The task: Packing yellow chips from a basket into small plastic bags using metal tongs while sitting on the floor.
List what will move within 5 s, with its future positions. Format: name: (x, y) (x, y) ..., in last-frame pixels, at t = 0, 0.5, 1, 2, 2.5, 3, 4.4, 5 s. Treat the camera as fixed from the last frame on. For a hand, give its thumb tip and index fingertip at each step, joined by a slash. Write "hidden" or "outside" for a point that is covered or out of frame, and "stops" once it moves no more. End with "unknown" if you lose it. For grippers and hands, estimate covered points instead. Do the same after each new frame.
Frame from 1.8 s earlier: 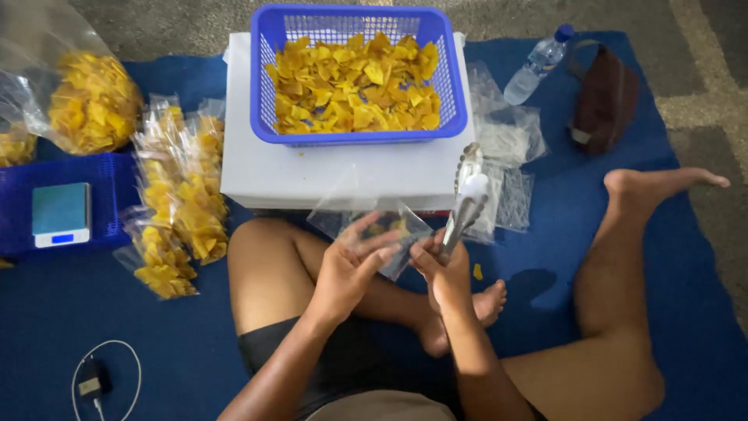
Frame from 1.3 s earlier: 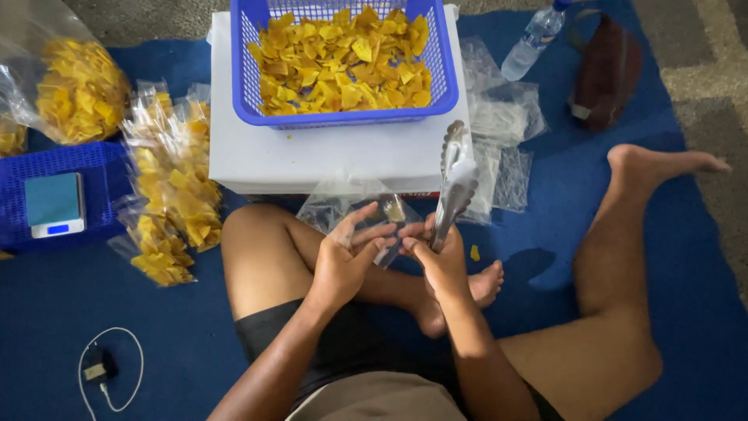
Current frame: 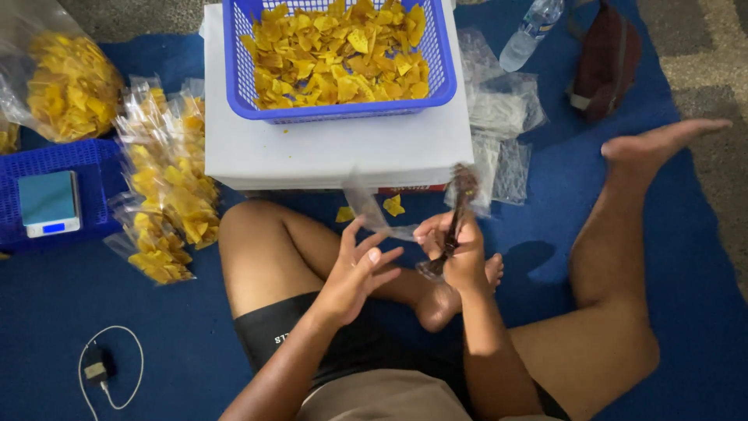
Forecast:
metal tongs: (453, 225) (417, 251) (470, 184) (437, 179) (422, 183) (425, 184) (406, 193) (408, 196)
small clear plastic bag: (374, 210) (366, 219) (356, 217) (358, 219) (360, 218) (357, 219) (362, 227) (346, 223)
left hand: (378, 249)/(361, 217) (383, 259)/(346, 204) (357, 223)/(365, 199) (365, 226)/(372, 204) (396, 253)/(376, 205) (388, 245)/(377, 208) (342, 230)/(351, 204) (336, 223)/(346, 204)
right hand: (416, 233)/(424, 231) (416, 235)/(430, 233) (429, 224)/(444, 222) (399, 231)/(422, 221) (400, 236)/(410, 221) (400, 241)/(410, 225) (383, 236)/(411, 228) (393, 238)/(417, 216)

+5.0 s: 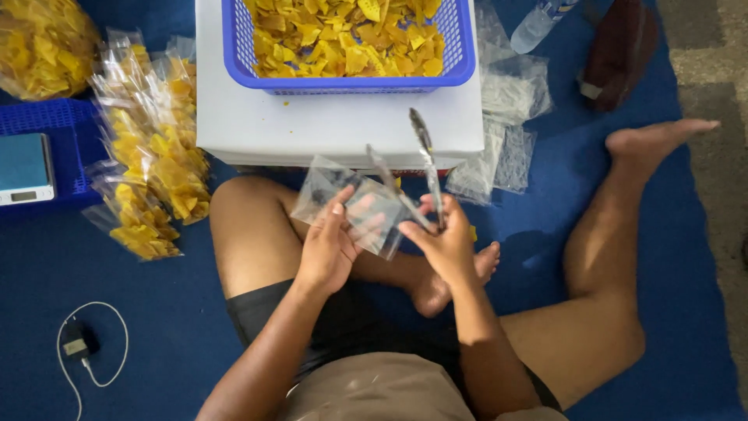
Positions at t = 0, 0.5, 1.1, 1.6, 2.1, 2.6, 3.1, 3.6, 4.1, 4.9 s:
metal tongs: (415, 181) (438, 244) (432, 236) (434, 235) (429, 237) (423, 240) stops
small clear plastic bag: (348, 207) (340, 187) (331, 188) (341, 190) (340, 192) (338, 190) (344, 197) (345, 192) (349, 201) (360, 202)
left hand: (337, 207)/(348, 186) (321, 190)/(336, 168) (321, 190)/(335, 170) (331, 194)/(332, 169) (372, 215)/(351, 172) (379, 229)/(377, 187) (380, 239)/(382, 190) (380, 243)/(375, 195) (386, 252)/(381, 200) (388, 248)/(378, 205)
right hand: (397, 225)/(422, 202) (460, 276)/(450, 256) (448, 261)/(443, 244) (454, 260)/(447, 245) (448, 261)/(443, 246) (444, 265)/(428, 260) (442, 268)/(428, 260) (443, 268)/(429, 258) (442, 268)/(440, 249) (441, 267)/(431, 256)

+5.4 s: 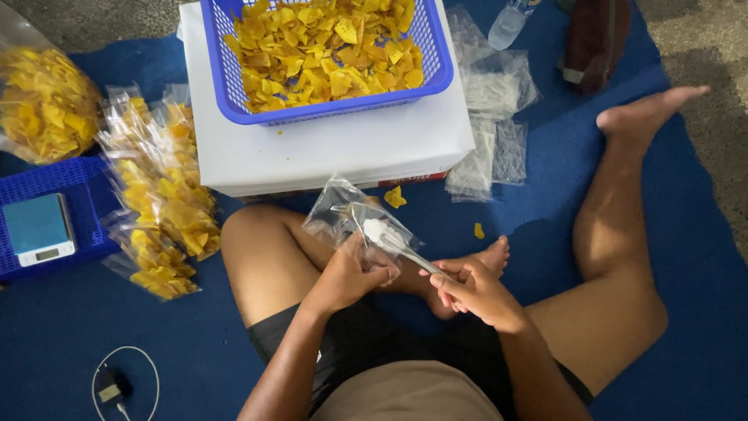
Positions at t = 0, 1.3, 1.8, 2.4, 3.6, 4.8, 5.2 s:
small clear plastic bag: (358, 225) (371, 235) (379, 243) (384, 248) (392, 259) stops
left hand: (393, 275)/(386, 242) (355, 236)/(361, 210) (331, 218)/(351, 217) (344, 232)/(361, 228) (356, 233)/(370, 228) (354, 237)/(367, 238) (354, 238)/(367, 237)
right hand: (435, 276)/(425, 266) (433, 275)/(439, 298) (435, 286)/(435, 270) stops

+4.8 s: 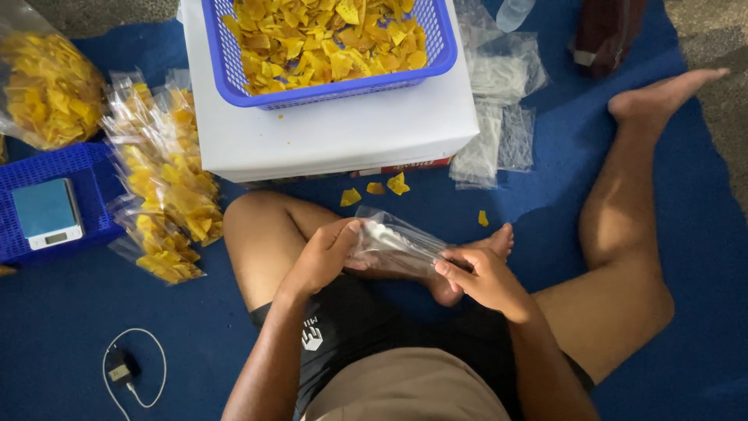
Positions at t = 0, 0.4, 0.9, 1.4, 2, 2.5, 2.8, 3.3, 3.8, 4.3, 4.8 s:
metal tongs: (411, 248) (413, 245) (414, 250) (410, 253) (408, 255) (405, 257) (407, 251) (407, 235) (400, 222) (457, 100) outside
small clear plastic bag: (397, 244) (402, 243) (398, 247) (396, 251) (394, 252) (384, 245) (387, 241) (387, 230) (369, 213) (342, 215) (348, 202)
left hand: (358, 224)/(372, 226) (359, 226)/(372, 224) (365, 223)/(385, 213) (366, 219)/(378, 223) (363, 219)/(373, 234) (355, 211)/(363, 233) (352, 209)/(363, 218) (342, 198)/(352, 205) (317, 186)/(331, 201) (297, 179)/(326, 200) (308, 168)/(339, 194)
right hand: (438, 260)/(440, 254) (436, 261)/(436, 257) (436, 265)/(436, 264) (434, 268)/(434, 263) (428, 265)/(440, 282) (427, 269)/(434, 269) (429, 266)/(436, 266) (426, 258)/(429, 229) (441, 241)/(444, 223) (508, 136)/(497, 139) (479, 15)/(486, 32)

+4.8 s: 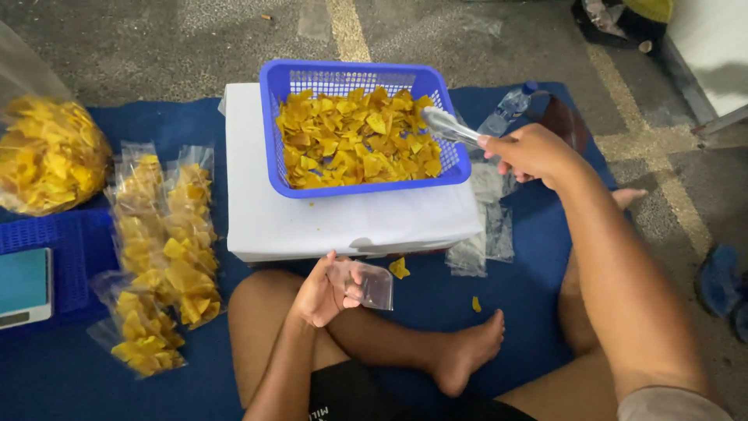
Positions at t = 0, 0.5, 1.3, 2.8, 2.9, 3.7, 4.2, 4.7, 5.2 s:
metal tongs: (462, 132) (425, 127) (450, 134) (425, 261) (436, 253) (419, 165) (422, 160) (453, 207) (458, 264)
small clear plastic bag: (363, 284) (365, 278) (366, 267) stops
flat yellow chip: hidden hidden hidden hidden hidden hidden hidden (378, 200) (379, 269)
left hand: (329, 250)/(355, 276) (330, 246)/(357, 270) (329, 243)/(355, 261) (322, 245)/(348, 259) stops
right hand: (488, 148)/(491, 159) (449, 135)/(458, 146) (481, 153)/(481, 155) (454, 277)/(482, 278) (467, 271)/(488, 274) (455, 170)/(458, 179) (461, 171)/(458, 177) (499, 228)/(506, 236) (493, 285)/(508, 288)

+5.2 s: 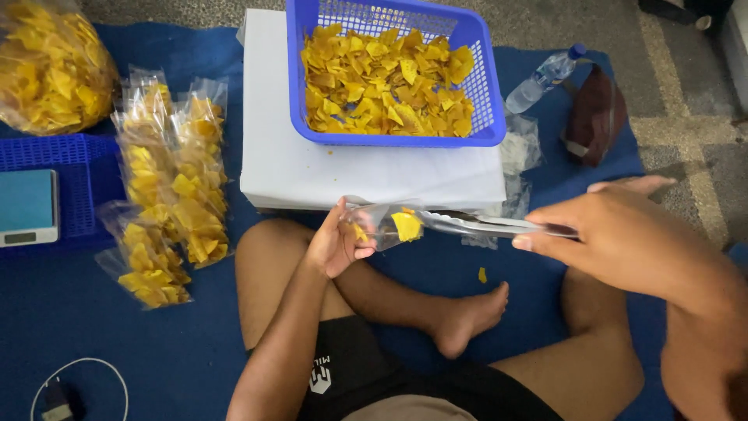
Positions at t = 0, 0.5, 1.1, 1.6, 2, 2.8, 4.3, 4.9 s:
metal tongs: (491, 225) (491, 216) (458, 223) (494, 169) (466, 120) (470, 114) (462, 208) (436, 208)
small clear plastic bag: (385, 225) (386, 223) (388, 228) (379, 225) (369, 225) (371, 225) (384, 226) (382, 226)
flat yellow chip: (406, 225) (405, 217) (387, 227) (358, 226) (352, 225) (354, 224) (359, 224) hidden
large yellow chip: hidden hidden hidden hidden hidden hidden (392, 219) (367, 227)
right hand: (528, 247)/(540, 252) (527, 230)/(547, 242) (488, 239)/(515, 246) (533, 191)/(558, 212) (500, 130)/(506, 140) (509, 132)/(506, 139) (499, 218)/(507, 212) (469, 222)/(483, 217)

